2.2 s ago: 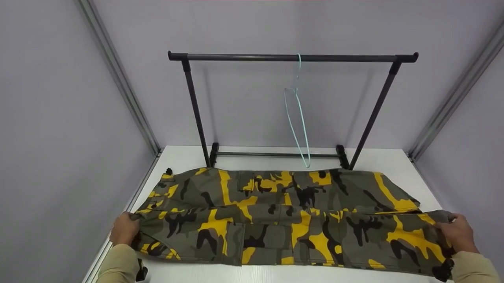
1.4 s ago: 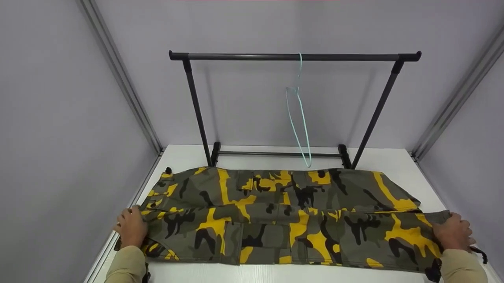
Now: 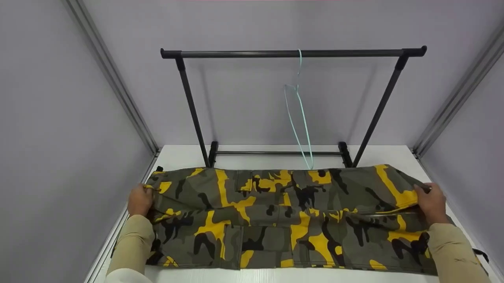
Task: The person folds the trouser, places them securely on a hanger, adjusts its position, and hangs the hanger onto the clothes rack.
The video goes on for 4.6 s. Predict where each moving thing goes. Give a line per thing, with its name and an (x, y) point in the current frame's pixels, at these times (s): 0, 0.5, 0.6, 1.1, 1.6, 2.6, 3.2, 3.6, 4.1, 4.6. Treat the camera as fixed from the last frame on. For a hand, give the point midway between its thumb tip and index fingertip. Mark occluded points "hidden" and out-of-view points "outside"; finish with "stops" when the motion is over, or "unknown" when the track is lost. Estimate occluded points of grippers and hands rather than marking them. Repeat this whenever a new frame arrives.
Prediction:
left hand: (146, 189) (145, 182) (145, 184) (166, 191) (190, 199) (181, 215) (154, 223) (141, 231) (131, 242) (130, 246)
right hand: (420, 185) (457, 167) (454, 167) (424, 174) (382, 196) (399, 217) (434, 224) (452, 235) (469, 249) (476, 256)

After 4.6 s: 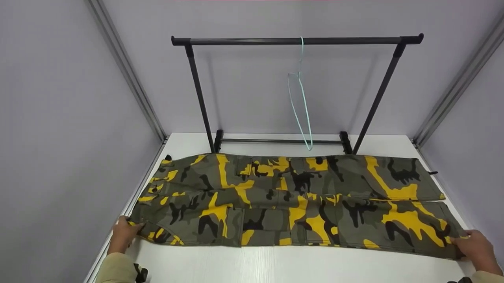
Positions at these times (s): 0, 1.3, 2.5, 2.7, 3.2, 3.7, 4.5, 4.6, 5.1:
left hand: (134, 222) (168, 205) (233, 198) (235, 199) (239, 189) (238, 202) (240, 200) (241, 203) (224, 194)
right hand: (458, 239) (419, 222) (334, 204) (334, 203) (334, 204) (336, 203) (336, 204) (337, 204) (340, 207)

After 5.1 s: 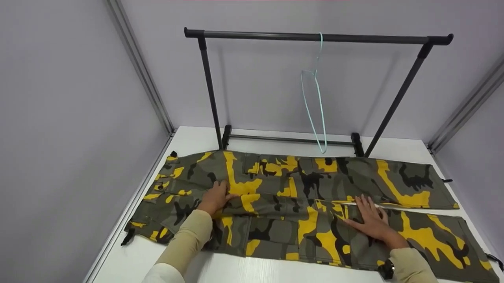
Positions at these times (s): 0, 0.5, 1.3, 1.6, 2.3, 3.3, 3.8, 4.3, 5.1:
left hand: (231, 193) (230, 193) (233, 188) (231, 188) (171, 190) (148, 210) (138, 209) (143, 206) (141, 199)
right hand: (351, 209) (352, 210) (354, 210) (357, 210) (437, 226) (470, 256) unknown

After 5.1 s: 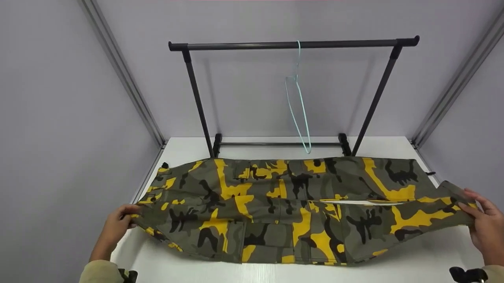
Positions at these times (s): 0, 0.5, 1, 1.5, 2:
yellow and green camouflage trousers: (284, 208) (284, 208) (285, 209) (284, 199) (289, 189)
left hand: (133, 211) (136, 203) (143, 199) (131, 179) (132, 162)
right hand: (462, 196) (476, 188) (462, 187) (475, 184) (472, 169)

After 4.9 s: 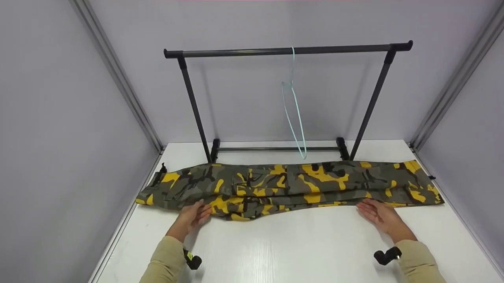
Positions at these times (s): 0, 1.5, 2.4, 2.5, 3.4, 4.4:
left hand: (202, 203) (220, 220) (244, 181) (250, 177) (268, 174) (265, 160)

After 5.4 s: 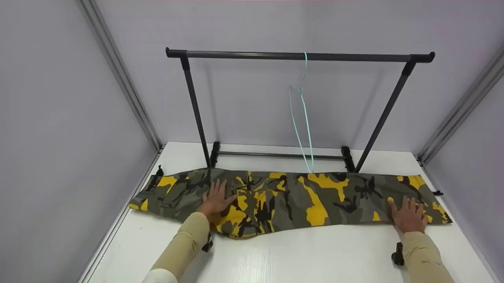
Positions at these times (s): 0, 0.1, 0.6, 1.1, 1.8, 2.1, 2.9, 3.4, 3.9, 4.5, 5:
yellow and green camouflage trousers: (287, 201) (287, 201) (287, 201) (287, 201) (288, 201) (288, 202) (289, 201) (293, 201) (307, 200) (312, 201) (315, 200)
left hand: (229, 188) (219, 189) (191, 194) (189, 195) (143, 202) (139, 205) (166, 182) (195, 177) (245, 180) (281, 199) (274, 206)

